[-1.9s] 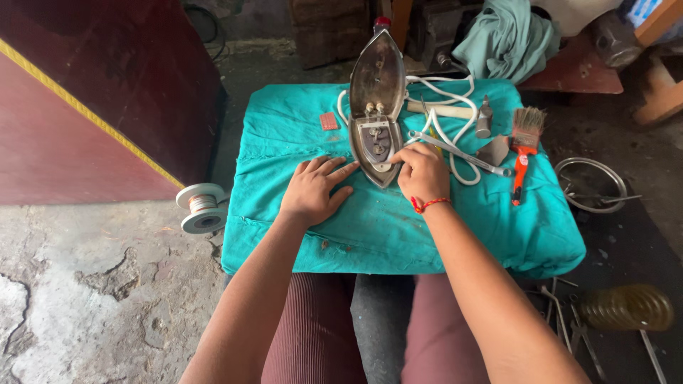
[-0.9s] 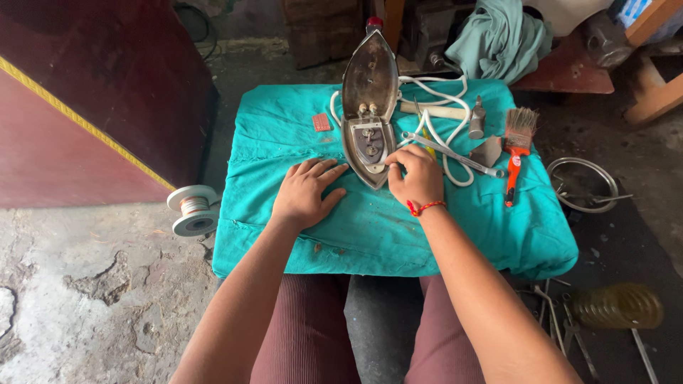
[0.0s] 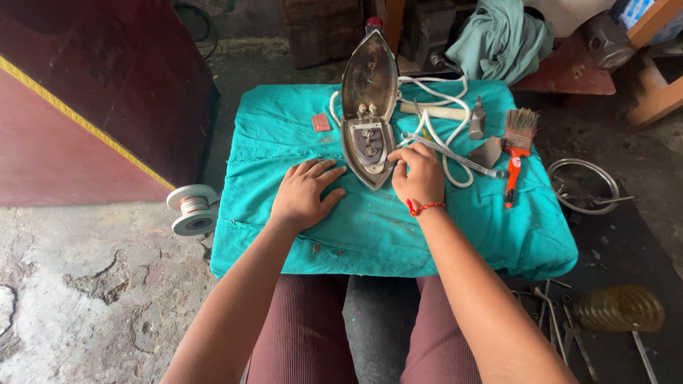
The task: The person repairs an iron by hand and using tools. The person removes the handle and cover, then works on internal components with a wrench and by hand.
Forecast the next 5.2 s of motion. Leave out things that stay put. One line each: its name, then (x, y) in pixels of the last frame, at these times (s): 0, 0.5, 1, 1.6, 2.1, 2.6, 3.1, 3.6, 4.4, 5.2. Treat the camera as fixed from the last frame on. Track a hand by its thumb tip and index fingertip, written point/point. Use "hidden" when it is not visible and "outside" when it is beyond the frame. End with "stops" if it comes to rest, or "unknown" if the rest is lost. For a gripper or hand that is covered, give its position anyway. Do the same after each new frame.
silver ring wrench: (454, 156) (454, 156) (454, 156) (454, 156) (454, 156) (454, 156) (454, 156) (454, 156) (447, 150) (430, 155)
left hand: (342, 192)/(342, 167) (342, 192)/(342, 168) (342, 191)/(342, 167) (342, 192)/(341, 167) (342, 192)/(341, 168) (342, 192)/(340, 168) (345, 182)/(344, 161) (369, 163)/(371, 149) (366, 166)/(368, 150) (367, 164)/(360, 148)
right hand: (400, 162)/(391, 158) (406, 164)/(390, 158) (405, 165)/(387, 159) (405, 167)/(389, 160) (406, 167)/(389, 162) (407, 167)/(390, 161) (407, 163)/(397, 153) (407, 161)/(398, 153) (436, 148)/(431, 141) (402, 145)/(400, 151)

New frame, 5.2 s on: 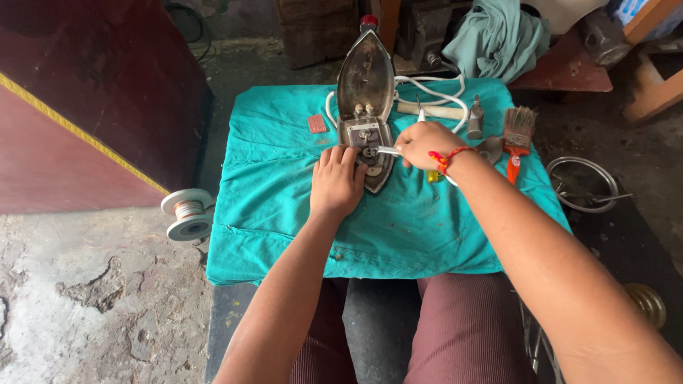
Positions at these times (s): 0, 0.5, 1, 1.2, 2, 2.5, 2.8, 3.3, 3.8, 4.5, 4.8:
silver ring wrench: (429, 157) (409, 171) (397, 180) (397, 181) (393, 184) (400, 184) (393, 188) (400, 184) (402, 182) (418, 165) (421, 144)
left hand: (364, 166)/(357, 150) (364, 167)/(363, 145) (363, 168)/(363, 146) (362, 167)/(363, 144) (355, 163)/(353, 147) (358, 167)/(358, 148) (360, 167)/(357, 143) (337, 165)/(336, 127) (376, 179)/(362, 142) stops
right hand: (400, 147)/(398, 153) (389, 151)/(388, 161) (380, 152)/(376, 165) (380, 153)/(374, 164) (380, 156)/(371, 162) (383, 155)/(373, 162) (380, 156)/(370, 164) (383, 157)/(375, 164) (383, 156)/(374, 164) (391, 154)/(383, 160) (396, 139)/(391, 138)

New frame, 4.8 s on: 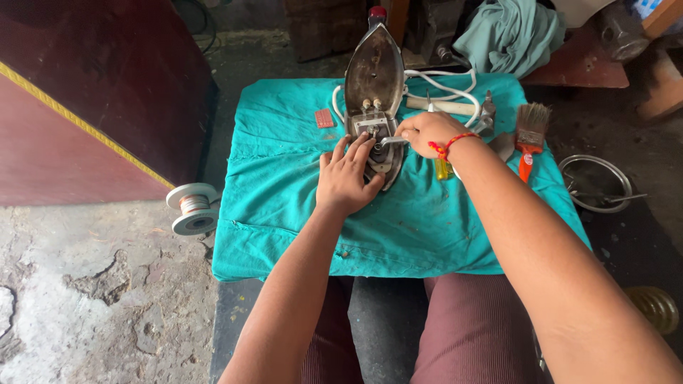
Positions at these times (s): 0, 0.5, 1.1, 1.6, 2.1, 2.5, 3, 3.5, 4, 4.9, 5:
silver ring wrench: (430, 141) (437, 167) (455, 153) stops
right hand: (405, 135)/(399, 134) (416, 139)/(416, 150) (389, 145)/(390, 139) (378, 149)/(383, 144) (388, 147)/(387, 143) stops

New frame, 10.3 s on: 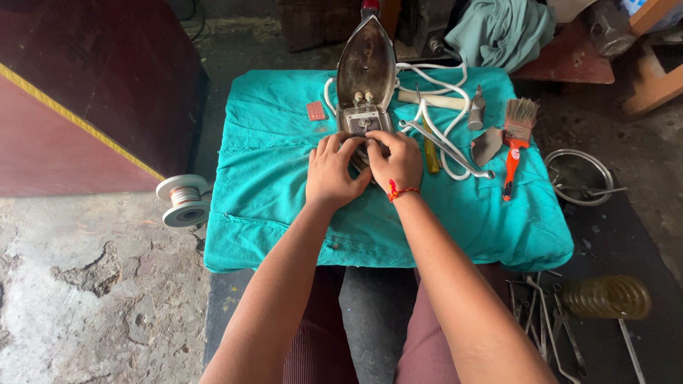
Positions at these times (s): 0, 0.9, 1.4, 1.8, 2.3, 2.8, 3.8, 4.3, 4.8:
small metal nut: (367, 143) (370, 141) (369, 140) (369, 141) (369, 140) (367, 140) (368, 140) (369, 137) (441, 125)
right hand: (370, 142)/(370, 135) (378, 142)/(378, 139) (379, 145)/(372, 133) (379, 147)/(366, 133) (379, 144)/(374, 141) (375, 146)/(368, 133) (371, 145)/(369, 133) (369, 139)/(370, 132) (441, 130)/(444, 121)

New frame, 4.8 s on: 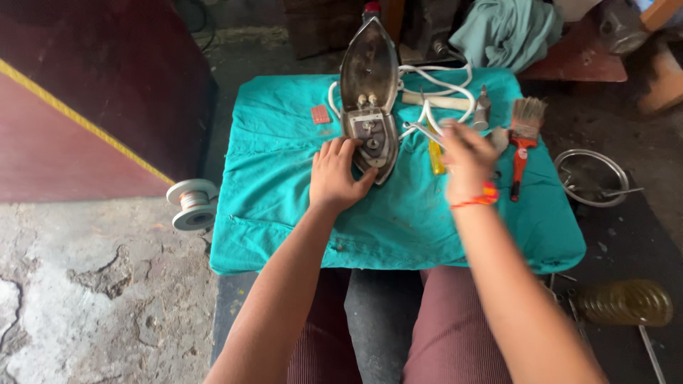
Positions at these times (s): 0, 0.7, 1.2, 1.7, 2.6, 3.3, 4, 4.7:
silver ring wrench: (439, 141) (439, 141) (454, 149) (416, 134) (387, 155) (399, 153) (424, 108) (460, 147)
small metal nut: (445, 128) (445, 164) hidden hidden hidden hidden (440, 167) hidden
right hand: (445, 132)/(448, 124) (443, 173)/(444, 155) (439, 148)/(445, 139) (410, 128)/(407, 126) (384, 141)/(380, 149) (391, 139)/(384, 150) (410, 113)/(414, 115) (365, 126)/(366, 117)

